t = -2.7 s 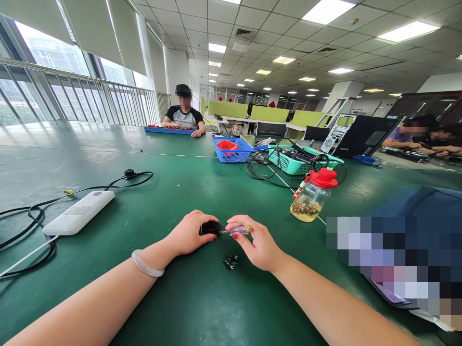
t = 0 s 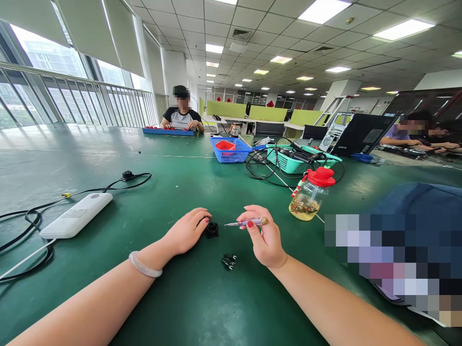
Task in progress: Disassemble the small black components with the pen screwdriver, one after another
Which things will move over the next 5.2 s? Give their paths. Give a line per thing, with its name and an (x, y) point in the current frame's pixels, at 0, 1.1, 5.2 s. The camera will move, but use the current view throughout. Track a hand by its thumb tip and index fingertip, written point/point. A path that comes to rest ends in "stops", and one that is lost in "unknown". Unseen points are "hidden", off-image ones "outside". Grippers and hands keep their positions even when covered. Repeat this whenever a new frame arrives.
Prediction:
left hand: (208, 219)/(212, 219) (209, 291)/(210, 285) unknown
right hand: (249, 220)/(244, 211) (262, 200)/(262, 203) (255, 201)/(253, 203)

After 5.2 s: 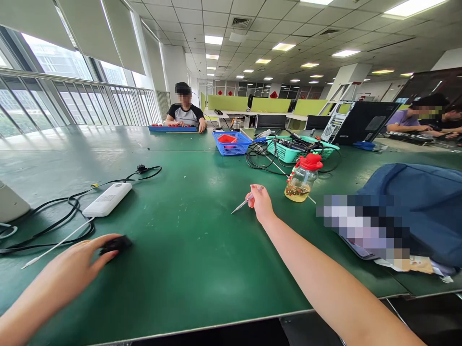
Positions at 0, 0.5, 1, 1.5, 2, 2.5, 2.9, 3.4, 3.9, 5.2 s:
pen screwdriver: (243, 204) (237, 202) (235, 212) (231, 219) (230, 221) (232, 217) (233, 216) (235, 210) (237, 199) (239, 196)
right hand: (251, 184)/(251, 187) (238, 197)/(240, 202) (227, 214)/(233, 218) (225, 217)/(227, 222) (223, 221)/(225, 224) (225, 217)/(226, 221) (227, 215)/(227, 220) (230, 209)/(229, 214) (237, 194)/(233, 198) (245, 186)/(243, 194)

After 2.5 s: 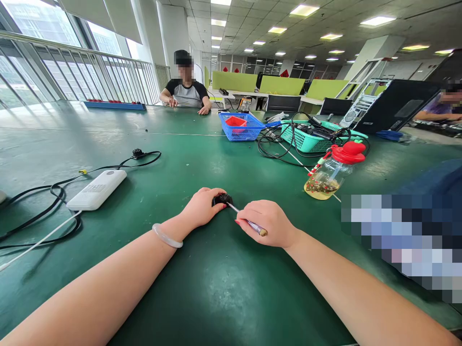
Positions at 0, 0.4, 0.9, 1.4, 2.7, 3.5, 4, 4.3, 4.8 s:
pen screwdriver: (248, 220) (249, 219) (252, 211) (253, 196) (255, 192) (256, 209) (256, 202) (254, 211) (259, 210)
small black socket housing: (222, 200) (222, 199) (223, 200) (223, 200) (223, 201) (224, 201) (224, 203) (228, 205) (228, 207)
black insert with metal pins: hidden hidden hidden hidden (229, 212) (231, 235) stops
left hand: (224, 204)/(227, 195) (224, 203)/(227, 195) (223, 203)/(226, 195) (223, 204)/(227, 195) (224, 203)/(228, 195) (226, 207)/(230, 195) (227, 208)/(231, 197) (230, 212)/(235, 199) (230, 213)/(235, 199)
right hand: (239, 219)/(240, 224) (242, 217)/(241, 223) (245, 210)/(243, 216) (254, 191)/(248, 194) (264, 181)/(260, 190) (250, 204)/(248, 215) (252, 196)/(249, 206) (248, 206)/(248, 217) (250, 207)/(247, 216)

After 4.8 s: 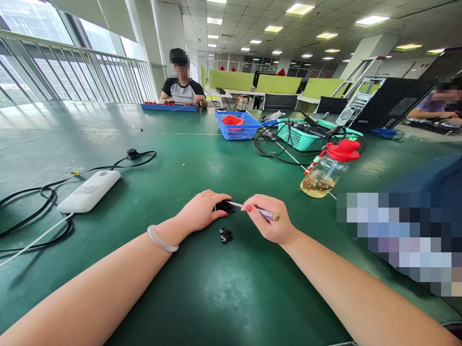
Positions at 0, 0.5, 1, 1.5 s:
pen screwdriver: (254, 210) (250, 209) (260, 197) (264, 194)
left hand: (226, 213)/(231, 199) (227, 207)/(231, 197) (210, 193)/(212, 194) (249, 241)/(250, 215)
right hand: (245, 207)/(242, 215) (244, 207)/(241, 214) (258, 193)/(250, 199) (262, 188)/(254, 195)

